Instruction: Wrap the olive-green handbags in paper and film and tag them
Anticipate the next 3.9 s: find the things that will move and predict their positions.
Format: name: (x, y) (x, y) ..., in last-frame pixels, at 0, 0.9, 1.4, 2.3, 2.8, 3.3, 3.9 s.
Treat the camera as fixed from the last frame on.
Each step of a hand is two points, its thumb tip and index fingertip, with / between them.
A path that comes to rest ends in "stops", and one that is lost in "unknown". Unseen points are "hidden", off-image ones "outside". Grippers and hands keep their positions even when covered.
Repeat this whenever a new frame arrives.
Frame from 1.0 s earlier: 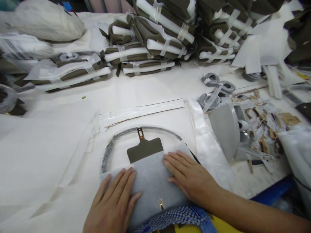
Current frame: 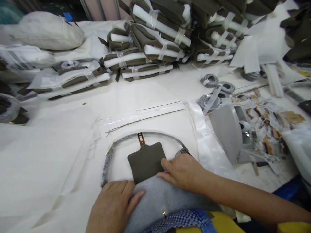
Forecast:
olive-green handbag: (153, 186) (154, 185) (156, 190) (158, 197) (158, 197) (159, 215) (163, 205)
thin white wrapping paper sheet: (158, 199) (160, 201) (166, 205) (175, 210) stops
left hand: (142, 190)/(132, 195) (147, 196)/(139, 181) (155, 222)/(157, 201) outside/(164, 217) outside/(165, 220) outside/(165, 221) outside
right hand: (159, 175)/(166, 166) (160, 178)/(168, 169) (160, 178)/(167, 167) (168, 195)/(163, 177) (164, 189)/(156, 173) (161, 209)/(148, 201) (177, 212)/(159, 219)

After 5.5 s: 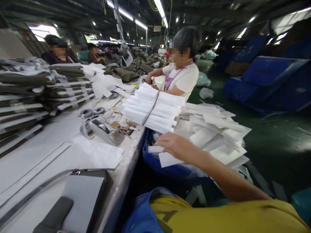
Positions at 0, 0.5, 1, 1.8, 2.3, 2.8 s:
flat white foam pad: hidden hidden (161, 146) outside outside outside
right hand: (163, 151)/(156, 148) (215, 124)/(214, 119) (158, 133)/(153, 128) outside outside outside

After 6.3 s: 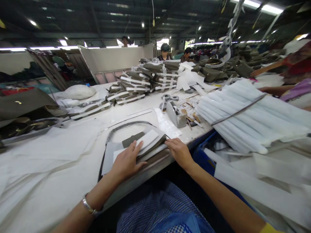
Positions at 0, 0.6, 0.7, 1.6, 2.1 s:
olive-green handbag: (135, 146) (133, 145) (133, 144) (133, 146) (128, 144)
thin white wrapping paper sheet: (112, 155) (112, 157) (112, 156) (110, 155) (105, 156)
flat white foam pad: (137, 146) (136, 148) (137, 147) (134, 149) (126, 146)
white foam tube: (148, 155) (144, 157) (148, 154) (146, 156) (141, 147)
left hand: (144, 160)/(142, 142) (141, 157)/(143, 145) (145, 156)/(145, 144) (145, 155)/(147, 143) (136, 153)/(137, 140)
right hand: (169, 146)/(163, 143) (161, 146)/(151, 143) (161, 145)/(152, 142) (162, 145)/(160, 145) (151, 152)/(148, 142)

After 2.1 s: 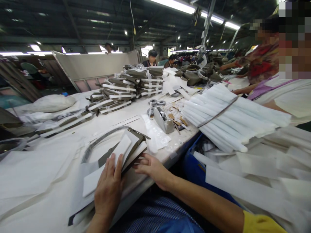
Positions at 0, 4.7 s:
white foam tube: (125, 164) (132, 162)
right hand: (137, 169)/(134, 156) (140, 167)/(139, 162)

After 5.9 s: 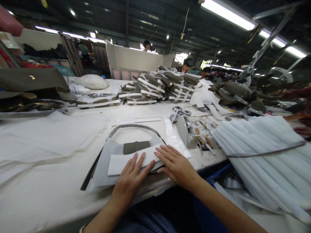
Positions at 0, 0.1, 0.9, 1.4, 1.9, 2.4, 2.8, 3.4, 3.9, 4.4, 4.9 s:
narrow white wrapping strip: hidden hidden hidden (165, 142) (168, 147) (163, 151) (161, 168) (165, 175) (162, 184) stops
left hand: (140, 172)/(154, 162) (141, 172)/(154, 163) (148, 176)/(158, 162) (145, 176)/(157, 161) (146, 177)/(157, 162) (154, 174)/(158, 161) (154, 170)/(154, 156) (154, 171)/(159, 158) stops
right hand: (160, 170)/(154, 156) (160, 168)/(154, 156) (152, 139)/(152, 139) (149, 139)/(153, 136) (149, 129)/(151, 129) (153, 129)/(153, 129) (159, 157)/(153, 157) (170, 174)/(166, 171) (171, 185)/(164, 181) (170, 189)/(163, 189) (170, 187)/(164, 186)

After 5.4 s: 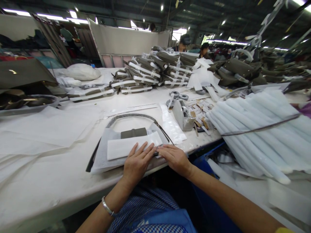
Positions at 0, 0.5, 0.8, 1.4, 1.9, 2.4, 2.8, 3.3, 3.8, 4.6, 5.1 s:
narrow white wrapping strip: (156, 154) (158, 172) (159, 162) (155, 145) (155, 145) (155, 141) stops
piece of clear tape: hidden hidden hidden hidden hidden hidden hidden hidden hidden (196, 123) (202, 130)
right hand: (164, 154)/(157, 154) (167, 173)/(160, 175) (167, 161)/(160, 164) (154, 142)/(155, 144) (153, 143)/(154, 142) (191, 111)/(188, 110) (196, 118)/(195, 118) unknown

